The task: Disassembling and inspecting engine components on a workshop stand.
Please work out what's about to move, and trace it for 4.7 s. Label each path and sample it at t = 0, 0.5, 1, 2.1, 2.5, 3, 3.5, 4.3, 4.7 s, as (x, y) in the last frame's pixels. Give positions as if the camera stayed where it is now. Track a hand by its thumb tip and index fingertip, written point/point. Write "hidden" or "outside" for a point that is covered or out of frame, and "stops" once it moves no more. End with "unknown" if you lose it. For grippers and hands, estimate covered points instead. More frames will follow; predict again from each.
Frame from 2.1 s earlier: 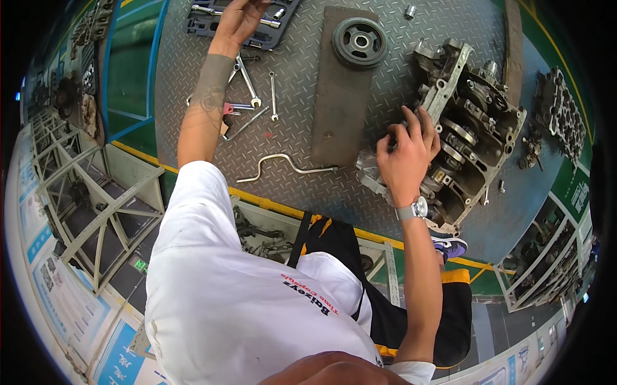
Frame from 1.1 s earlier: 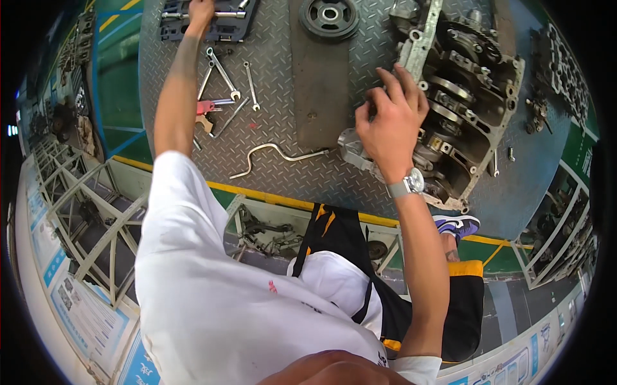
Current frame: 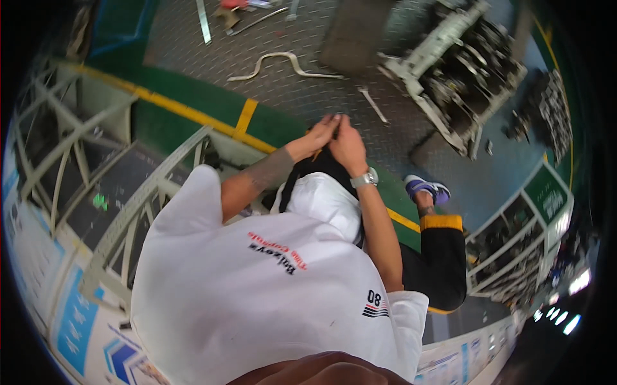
small chrome socket: (489, 147) (489, 147) (490, 145) (334, 48) outside outside outside hidden hidden
short steel socket: hidden (388, 153) hidden hidden hidden outside stops
left hand: (335, 118)/(337, 119) (335, 96)/(338, 101) (258, 103)/(256, 105) outside (302, 6)/outside (304, 7)/outside (303, 7)/outside outside outside
right hand: (329, 133)/(339, 123) (400, 145)/(397, 147) (486, 149)/(483, 156) (332, 37)/(321, 38) outside outside outside unknown

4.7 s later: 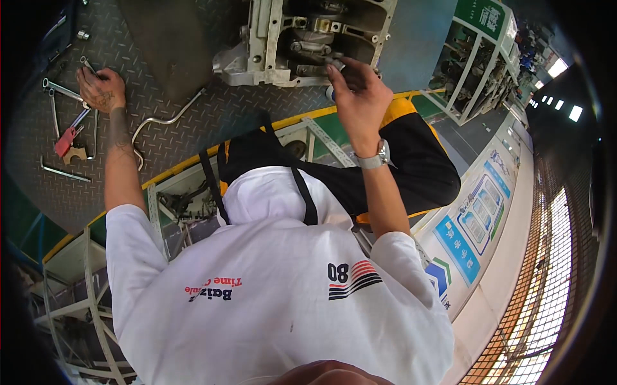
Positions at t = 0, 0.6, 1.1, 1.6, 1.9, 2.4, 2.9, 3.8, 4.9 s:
bent steel speed handle: (151, 120) (151, 120) (151, 120) (151, 120) (151, 120) (150, 137) (419, 202) (385, 99) hidden
chrome bolt socket: (336, 64) (338, 54) (335, 51) (334, 54) (332, 54) hidden hidden hidden hidden
left hand: (99, 69)/(87, 65) (97, 67)/(87, 63) (98, 67)/(88, 63) (97, 65)/(80, 64) (165, 95)/(156, 91) (170, 128)/(167, 117) (307, 115)/(324, 123) (498, 93)/(478, 85) (390, 87)/(383, 72)
right hand: (333, 71)/(345, 62) (331, 57)/(339, 46) (327, 57)/(331, 43) (321, 65)/(324, 34) (340, 92)/(351, 71) (272, 153)/(270, 147) (507, 244)/(486, 228) unknown

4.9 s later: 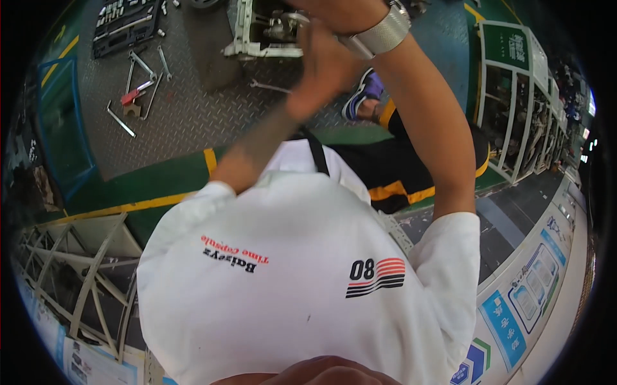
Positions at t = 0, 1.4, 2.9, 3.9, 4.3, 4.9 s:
bent steel speed handle: hidden (319, 62) hidden (422, 17) (425, 26) (434, 54)
left hand: (340, 39)/(334, 32) (211, 56)/(206, 39) (295, 36)/(293, 23) (283, 20)/(281, 11) (273, 13)/(274, 5) (240, 26)/(245, 30)

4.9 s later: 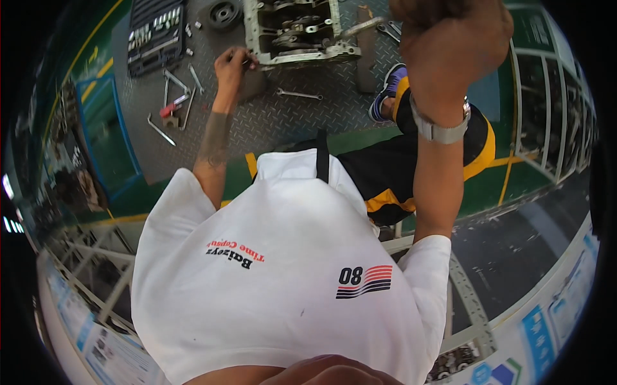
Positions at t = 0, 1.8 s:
left hand: (242, 47)/(247, 51) (255, 9)/(257, 29)

